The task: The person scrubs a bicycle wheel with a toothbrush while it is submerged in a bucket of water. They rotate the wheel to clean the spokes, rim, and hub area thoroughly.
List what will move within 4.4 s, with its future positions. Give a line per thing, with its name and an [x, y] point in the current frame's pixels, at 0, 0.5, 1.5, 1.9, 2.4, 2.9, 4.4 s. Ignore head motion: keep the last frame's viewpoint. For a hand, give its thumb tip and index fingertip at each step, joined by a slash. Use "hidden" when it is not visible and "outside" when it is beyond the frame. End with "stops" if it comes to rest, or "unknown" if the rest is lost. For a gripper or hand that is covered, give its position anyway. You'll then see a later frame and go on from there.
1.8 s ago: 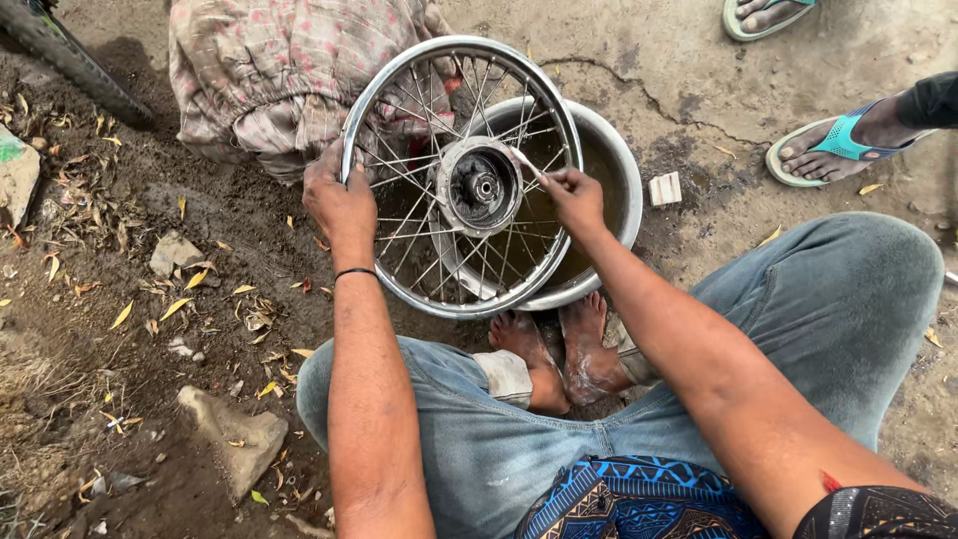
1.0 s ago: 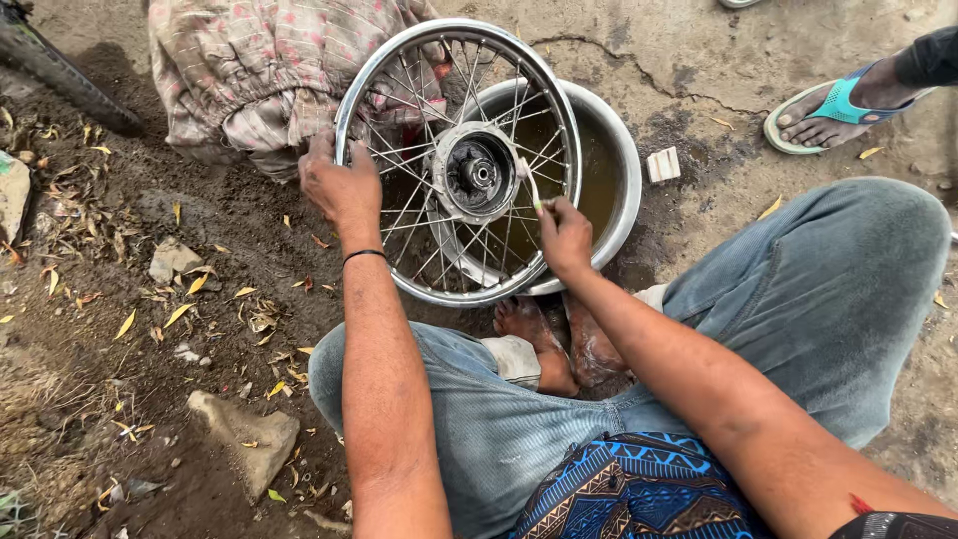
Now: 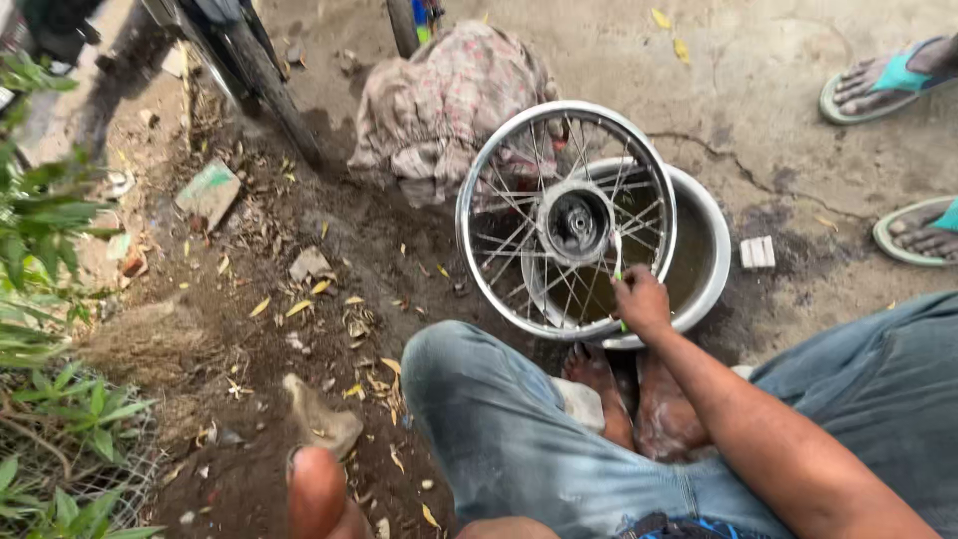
silver spoked wheel: [570, 222] [570, 222] [547, 229] [551, 230] [551, 232] [552, 230] [546, 223]
green and white toothbrush: [618, 269] [592, 295] [581, 296] [596, 275] [587, 302] [583, 286] [564, 310]
left hand: [461, 335]/[425, 289] [420, 248]/[370, 210] [468, 232]/[439, 215] [468, 231]/[435, 212] [462, 222]/[431, 210] [459, 230]/[429, 216] [447, 229]/[422, 215]
right hand: [612, 294]/[621, 295] [588, 294]/[600, 295] [585, 291]/[597, 291] [587, 282]/[595, 287] [586, 303]/[593, 303] [571, 295]/[580, 295] [561, 304]/[570, 304]

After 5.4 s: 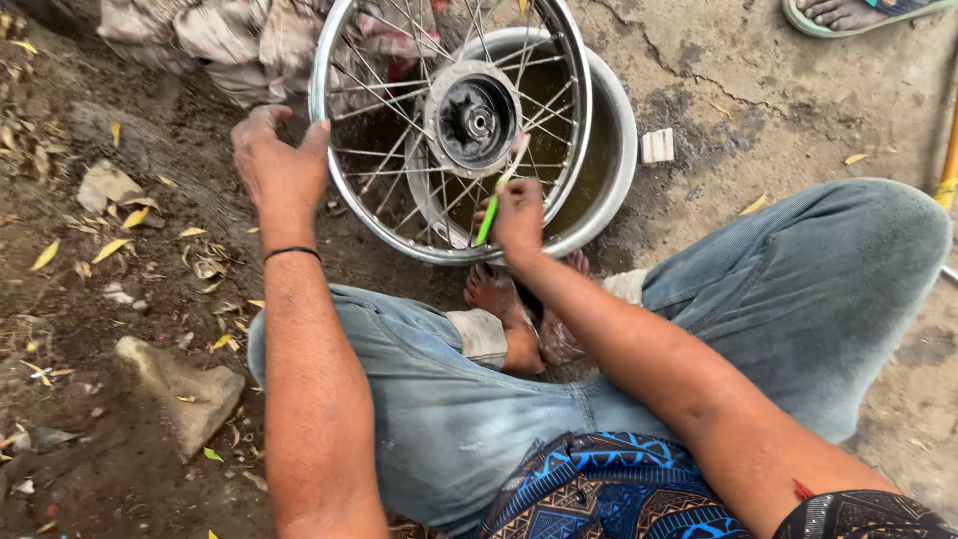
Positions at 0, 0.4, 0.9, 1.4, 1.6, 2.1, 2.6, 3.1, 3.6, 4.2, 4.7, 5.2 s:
silver spoked wheel: [460, 115] [459, 111] [462, 121] [465, 114] [465, 114] [467, 120] [461, 114] [487, 118] [453, 128] [452, 119] [489, 148] [468, 145]
green and white toothbrush: [500, 189] [526, 145] [529, 135] [543, 136] [526, 106] [537, 114] [479, 100] [530, 93] [467, 145] [474, 162] [540, 164] [596, 166]
left hand: [320, 127]/[284, 114] [322, 132]/[287, 119] [321, 123]/[287, 112] [297, 116]/[281, 113] [304, 118]/[289, 116] [309, 112]/[292, 109] [322, 110]/[306, 109] [329, 114]/[315, 114] [314, 111]/[281, 101] [319, 106]/[293, 97] [351, 124]/[325, 119] [363, 159]/[333, 153]
right hand: [486, 193]/[492, 196] [512, 173]/[520, 176] [531, 151]/[538, 155] [541, 135]/[549, 139] [538, 133]/[545, 138] [533, 119]/[542, 125] [507, 115]/[520, 122] [500, 111]/[512, 115] [499, 138]/[513, 125] [497, 165]/[509, 170] [614, 193]/[615, 194] [602, 179]/[614, 163]

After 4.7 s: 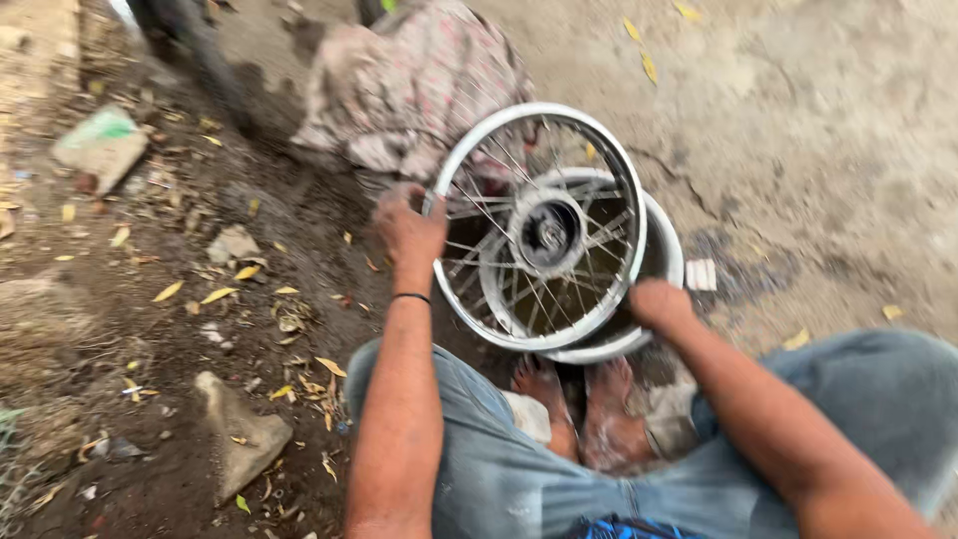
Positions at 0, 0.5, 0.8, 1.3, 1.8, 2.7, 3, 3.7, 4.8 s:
silver spoked wheel: [542, 229] [521, 226] [524, 216] [577, 234] [589, 256] [569, 222] [556, 225] [554, 190] [550, 227]
green and white toothbrush: [579, 251] [626, 261] [652, 199] [790, 165] [665, 237] [633, 225] [594, 266] [765, 284] [583, 254]
left hand: [434, 194]/[415, 188] [433, 224]/[408, 216] [503, 201]/[473, 174] [579, 225]/[594, 194] [576, 184]/[614, 175] [539, 189]/[532, 191] [518, 187]/[516, 186] [494, 166]/[486, 171] [537, 199]/[492, 171]
right hand: [640, 287]/[641, 289] [631, 272]/[642, 261] [640, 217]/[646, 224] [746, 172]/[739, 174] [630, 257]/[633, 256] [623, 238]/[628, 227] [605, 283]/[609, 271] [684, 260]/[728, 249] [601, 274]/[600, 300]

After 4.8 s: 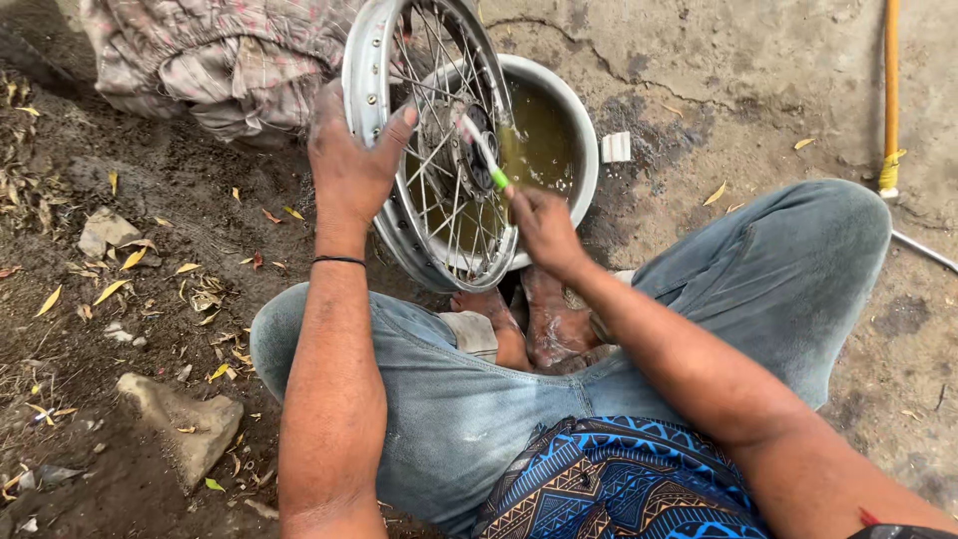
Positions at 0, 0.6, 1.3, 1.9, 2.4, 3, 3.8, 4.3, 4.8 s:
silver spoked wheel: [439, 142] [432, 154] [431, 140] [424, 145] [419, 144] [420, 145] [424, 142] [429, 148] [430, 152]
green and white toothbrush: [493, 168] [465, 176] [454, 192] [476, 226] [466, 226] [472, 228] [463, 188] [468, 171] [467, 193]
left hand: [411, 111]/[357, 88] [394, 129]/[333, 87] [354, 109]/[319, 97] [353, 106]/[314, 94] [359, 103]/[320, 95] [362, 103]/[323, 97] stops
right hand: [515, 186]/[522, 214] [477, 210]/[487, 246] [463, 232]/[482, 260] [475, 235]/[485, 242] [463, 211]/[466, 240] [464, 209]/[473, 238] [470, 198]/[474, 234] [476, 192]/[500, 211] [467, 191]/[501, 206]

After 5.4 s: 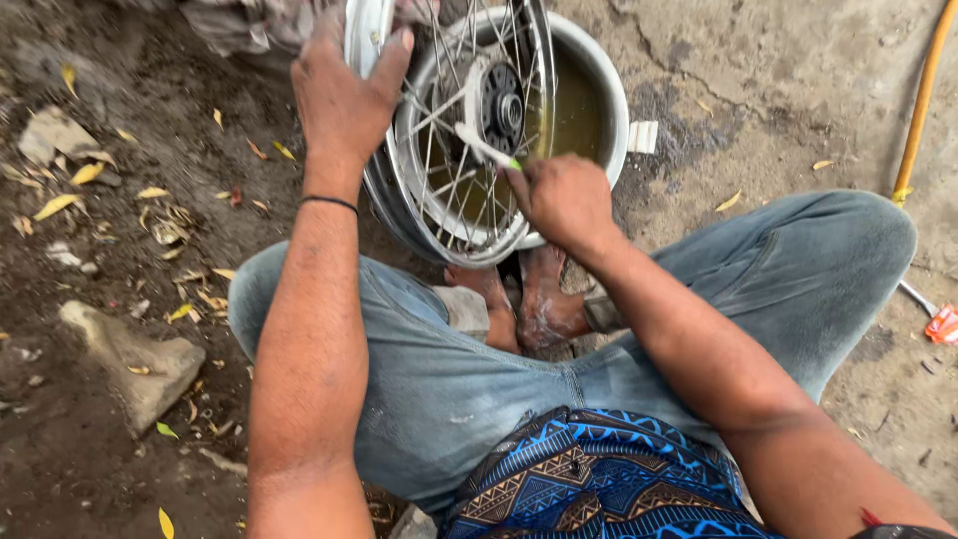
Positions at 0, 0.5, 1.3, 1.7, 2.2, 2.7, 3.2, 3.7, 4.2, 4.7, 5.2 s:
silver spoked wheel: [461, 108] [472, 166] [460, 122] [458, 141] [469, 150] [457, 125] [462, 129] [459, 137] [458, 135] [457, 137] [461, 128]
green and white toothbrush: [501, 159] [493, 203] [486, 143] [491, 191] [498, 179] [496, 196] [497, 203] [489, 181] [496, 202] [500, 210] [484, 158]
left hand: [409, 49]/[362, 32] [417, 99]/[373, 92] [408, 77]/[368, 68] [401, 85]/[364, 67] [415, 83]/[371, 72] [389, 80]/[352, 77] [396, 78]/[356, 74] [391, 83]/[356, 82] [391, 82]/[348, 64] [395, 86]/[355, 74] [398, 71]/[353, 59]
right hand: [506, 170]/[534, 182] [499, 201]/[518, 215] [497, 186]/[507, 206] [491, 197]/[500, 215] [503, 213]/[508, 216] [500, 208]/[513, 223] [498, 203]/[508, 226] [497, 203]/[515, 213] [494, 208]/[514, 223] [496, 208]/[514, 221] [491, 195]/[507, 218]

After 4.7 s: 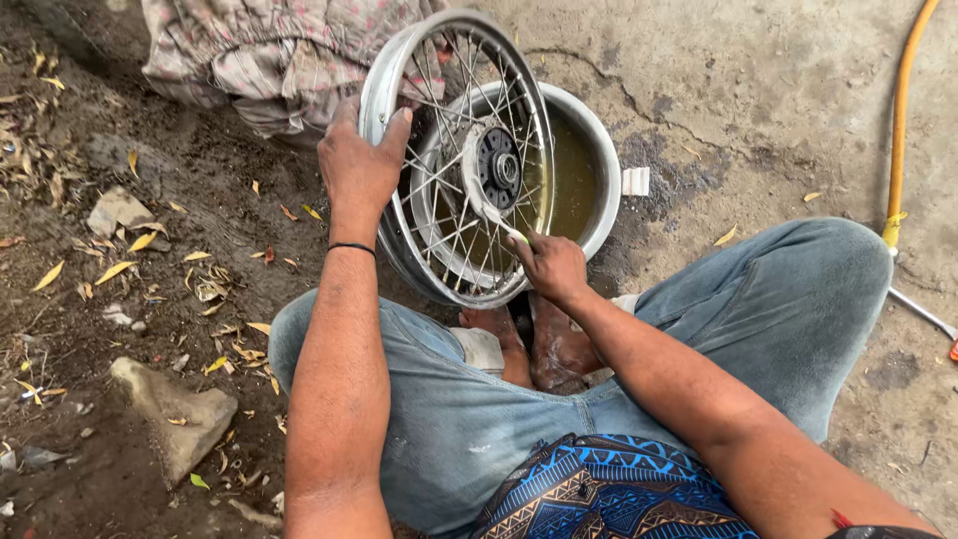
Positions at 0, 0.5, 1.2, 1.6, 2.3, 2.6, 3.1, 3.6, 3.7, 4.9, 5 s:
silver spoked wheel: [467, 162] [471, 154] [476, 152] [476, 152] [485, 158] [482, 145] [481, 158] stops
green and white toothbrush: [509, 231] [492, 180] [491, 191] [492, 197] [520, 134] [510, 122] [527, 112] [530, 123] [499, 141] [528, 110] [508, 130]
left hand: [408, 116]/[369, 106] [411, 102]/[368, 92] [412, 110]/[376, 106] [411, 107]/[378, 104] [421, 111]/[389, 109] [413, 100]/[376, 91] [415, 114]/[379, 110] stops
right hand: [504, 229]/[523, 241] [499, 216]/[515, 238] [494, 203]/[504, 239] [495, 188]/[521, 228] [535, 150]/[531, 146] [524, 122]/[529, 112] [527, 118]/[541, 120] [516, 128]/[533, 127] [513, 133]/[528, 134] [523, 127]/[536, 118] [523, 128]/[540, 119]

